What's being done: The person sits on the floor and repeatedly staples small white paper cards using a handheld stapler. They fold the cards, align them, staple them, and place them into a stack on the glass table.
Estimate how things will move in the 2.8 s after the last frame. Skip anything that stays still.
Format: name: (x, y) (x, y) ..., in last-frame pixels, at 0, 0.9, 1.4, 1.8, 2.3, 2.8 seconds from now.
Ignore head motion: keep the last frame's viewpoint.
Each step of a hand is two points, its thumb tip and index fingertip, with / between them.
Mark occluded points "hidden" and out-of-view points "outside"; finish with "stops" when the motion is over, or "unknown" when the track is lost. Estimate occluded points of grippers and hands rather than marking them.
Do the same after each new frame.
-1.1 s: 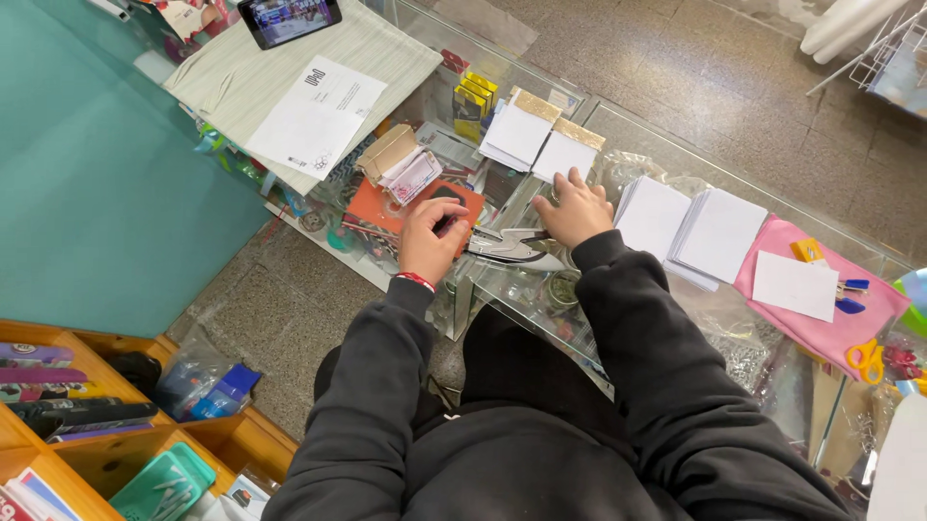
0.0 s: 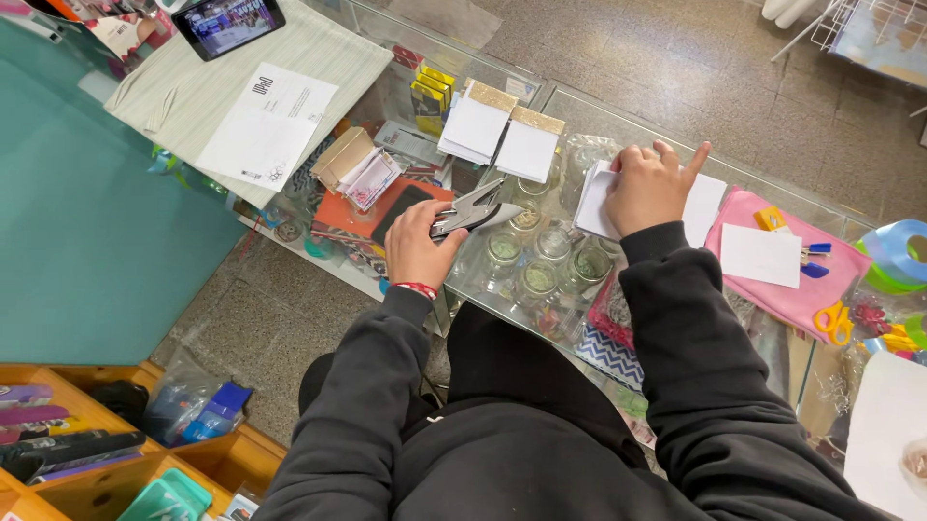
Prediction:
small bunch of white paper cards: (600, 198) (484, 238) (492, 227) stops
left hand: (464, 236)/(449, 207) (493, 249)/(492, 235) (495, 244)/(491, 232) (463, 223)/(461, 211) (367, 199)/(357, 169) (374, 204)/(358, 165)
right hand: (618, 186)/(621, 174) (479, 252)/(486, 206) (499, 240)/(519, 187) (517, 217)/(512, 217) (510, 218)/(505, 217) (509, 218)/(503, 218)

